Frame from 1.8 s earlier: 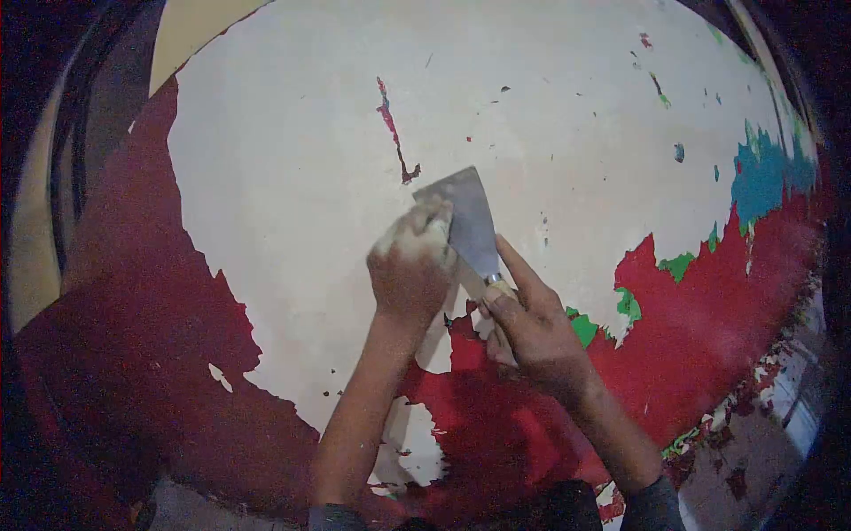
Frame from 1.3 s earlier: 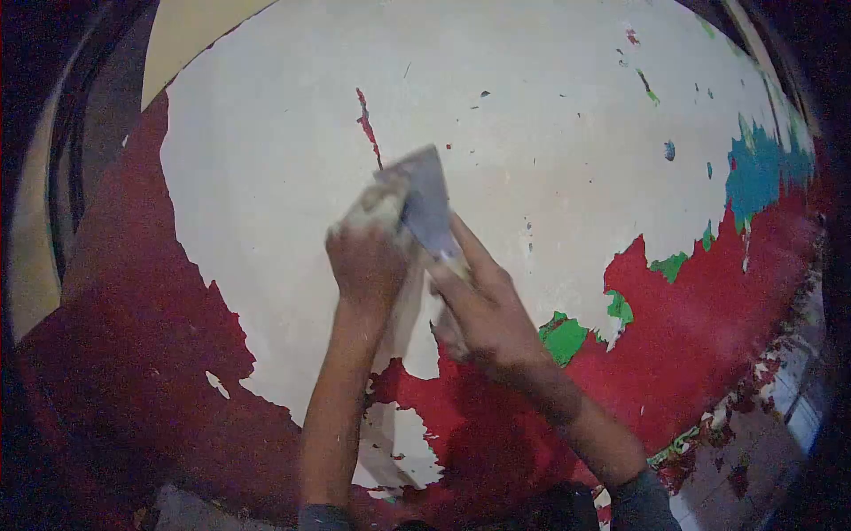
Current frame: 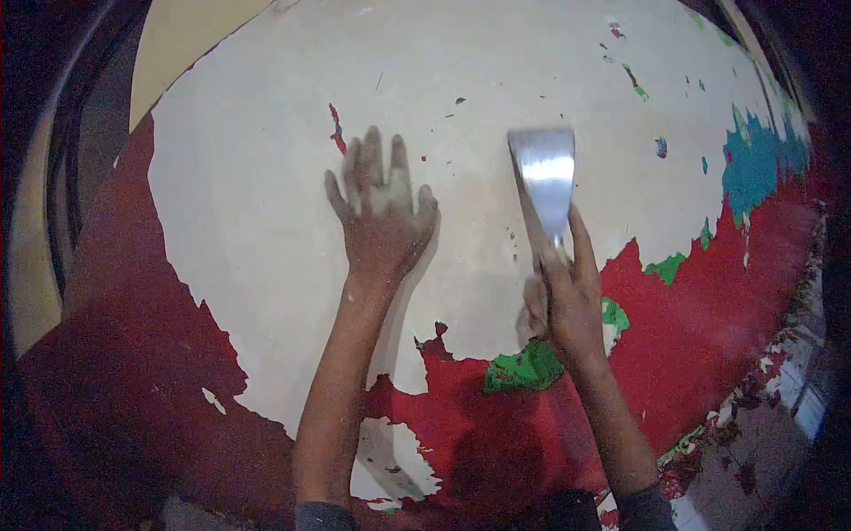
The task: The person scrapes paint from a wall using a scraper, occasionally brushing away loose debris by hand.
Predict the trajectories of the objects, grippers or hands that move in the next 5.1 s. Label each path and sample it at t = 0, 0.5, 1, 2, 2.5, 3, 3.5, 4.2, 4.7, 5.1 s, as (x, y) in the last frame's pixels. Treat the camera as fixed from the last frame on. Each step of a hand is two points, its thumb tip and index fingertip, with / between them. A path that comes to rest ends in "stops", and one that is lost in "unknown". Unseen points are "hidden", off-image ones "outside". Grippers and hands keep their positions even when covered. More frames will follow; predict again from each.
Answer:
metal paint scraper with wooden handle: (551, 212) (617, 328) (608, 363) (604, 377) (582, 373) (539, 331) (529, 333) (432, 272) (435, 273) (428, 278)
left hand: (423, 196)/(396, 142) (441, 196)/(399, 137) (411, 331)/(378, 287) (497, 443)/(511, 427) (498, 405)/(504, 394) (500, 422)/(509, 406) (486, 395)/(494, 377) (401, 283)/(412, 252) (400, 266)/(409, 239) (401, 273)/(406, 251)
right hand: (548, 254)/(570, 210) (622, 373)/(638, 330) (613, 411)/(628, 360) (605, 420)/(622, 378) (572, 411)/(595, 377) (534, 378)/(554, 328) (505, 347)/(521, 324) (421, 291)/(453, 293) (428, 307)/(465, 312) (420, 302)/(452, 305)

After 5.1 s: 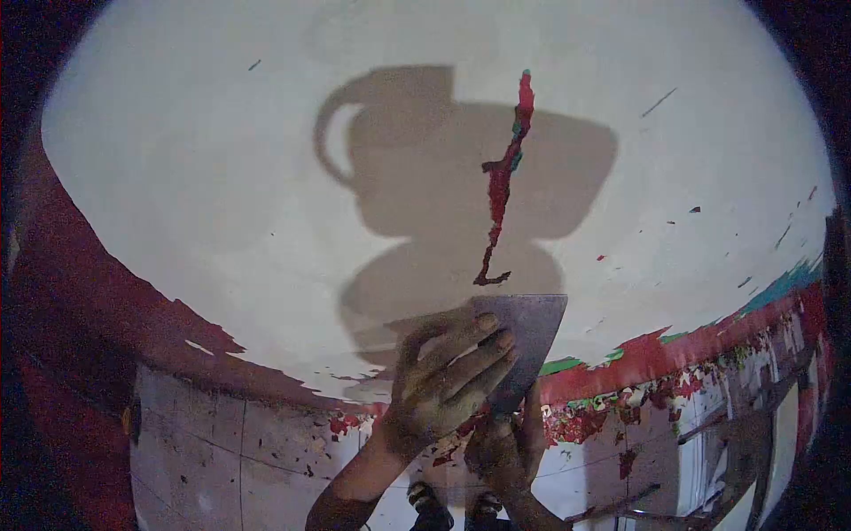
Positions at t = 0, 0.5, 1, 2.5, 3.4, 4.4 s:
metal paint scraper with wooden handle: (515, 380) (516, 377) (519, 373) (534, 369) (539, 371) (539, 379)
left hand: (491, 376)/(507, 356) (488, 385)/(511, 357) (482, 379)/(506, 360) (497, 371)/(521, 350) (504, 380)/(526, 353) (507, 382)/(530, 354)
right hand: (502, 414)/(514, 374) (503, 414)/(524, 375) (505, 409)/(516, 370) (513, 407)/(538, 365) (526, 411)/(549, 365) (528, 415)/(551, 371)

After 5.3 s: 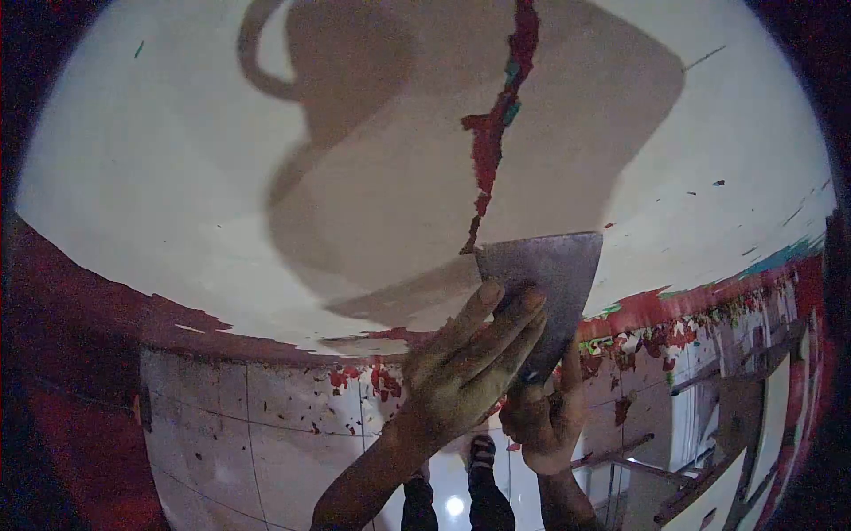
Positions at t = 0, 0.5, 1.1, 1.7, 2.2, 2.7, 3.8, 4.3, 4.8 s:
metal paint scraper with wooden handle: (543, 339) (539, 343) (534, 340) (528, 346) (529, 344) (523, 347) (535, 326) (533, 334) (513, 347)
left hand: (510, 356)/(531, 324) (511, 358)/(526, 324) (505, 347)/(527, 317) (495, 357)/(518, 323) (490, 350)/(515, 319) (491, 354)/(514, 316) (497, 353)/(520, 301) (490, 345)/(523, 304) (476, 356)/(499, 317)
right hand: (533, 386)/(558, 332) (528, 387)/(553, 336) (527, 386)/(551, 330) (514, 386)/(542, 330) (515, 388)/(541, 328) (513, 390)/(533, 330) (517, 376)/(541, 313) (517, 386)/(544, 323) (490, 387)/(529, 334)

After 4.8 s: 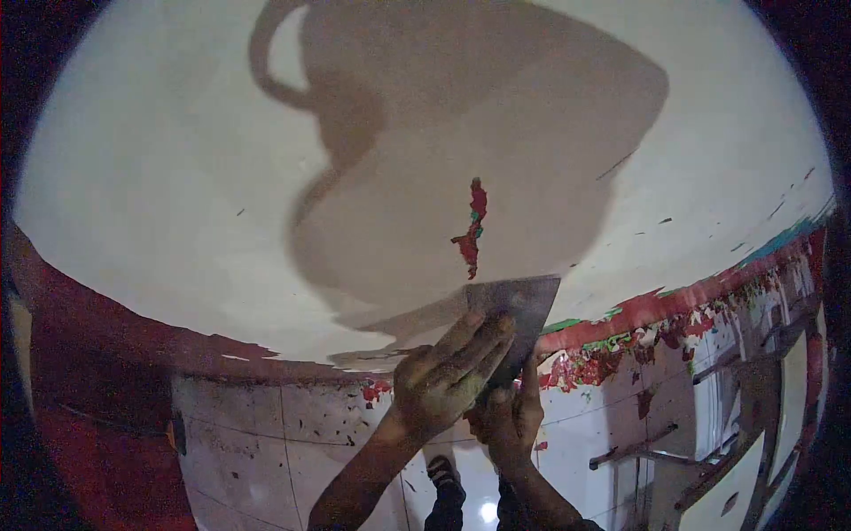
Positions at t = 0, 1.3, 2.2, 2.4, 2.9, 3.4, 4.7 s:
metal paint scraper with wooden handle: (513, 357) (523, 350) (543, 341) (546, 342) (542, 338) (544, 336) (535, 345)
left hand: (484, 366)/(499, 336) (491, 361)/(509, 332) (519, 358)/(527, 318) (515, 350)/(532, 321) (501, 349)/(524, 317) stops
right hand: (497, 389)/(529, 344) (510, 387)/(531, 342) (537, 381)/(559, 330) (541, 384)/(562, 331) (535, 378)/(555, 321) (538, 378)/(560, 321) (524, 382)/(551, 326)

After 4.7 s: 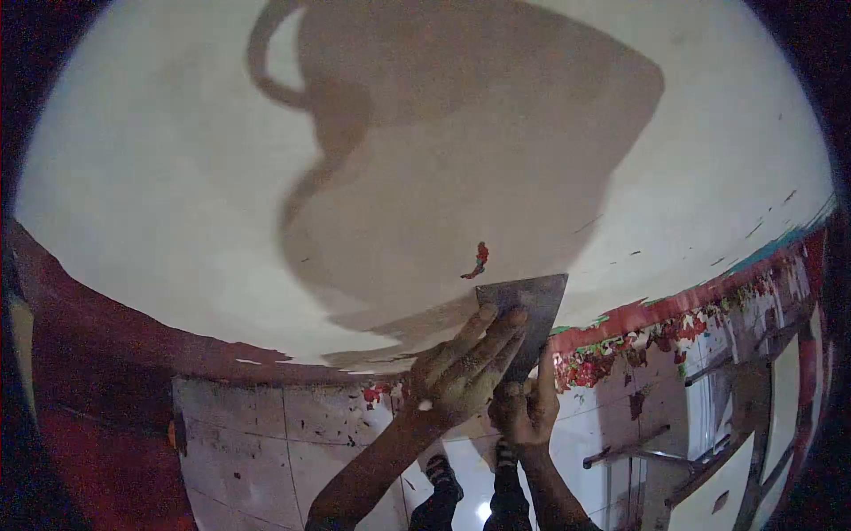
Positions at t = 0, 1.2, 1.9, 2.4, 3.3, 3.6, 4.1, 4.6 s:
metal paint scraper with wooden handle: (524, 353) (522, 355) (522, 351) (499, 354) (517, 343) (524, 348) (523, 358) (528, 348)
left hand: (498, 355)/(516, 329) (503, 366)/(517, 333) (488, 352)/(510, 326) (462, 356)/(487, 334) (484, 339)/(502, 305) (498, 340)/(517, 317) (504, 348)/(513, 316) (503, 346)/(520, 305)
right hand: (515, 383)/(538, 337) (514, 387)/(542, 340) (506, 387)/(534, 338) (486, 386)/(503, 342) (504, 380)/(521, 341) (512, 382)/(531, 338) (506, 392)/(534, 346) (512, 385)/(541, 335)

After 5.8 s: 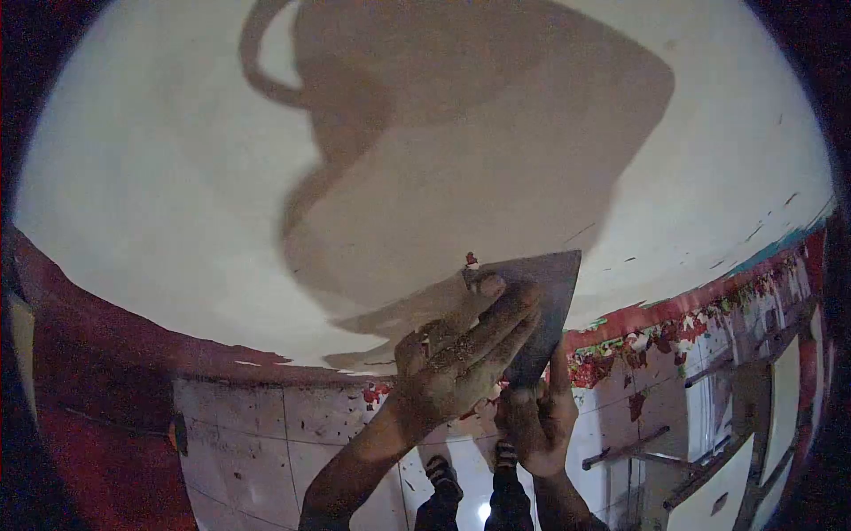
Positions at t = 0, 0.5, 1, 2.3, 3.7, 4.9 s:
metal paint scraper with wooden handle: (532, 349) (529, 355) (530, 357) (613, 467) (652, 360) (631, 332)
left hand: (500, 346)/(526, 312) (498, 352)/(525, 317) (497, 346)/(528, 315) (536, 326)/(533, 299) (623, 368)/(627, 335) (610, 342)/(625, 318)
right hand: (518, 394)/(543, 343) (511, 400)/(542, 343) (517, 401)/(543, 346) (607, 485)/(619, 469) (649, 400)/(665, 348) (624, 365)/(635, 322)

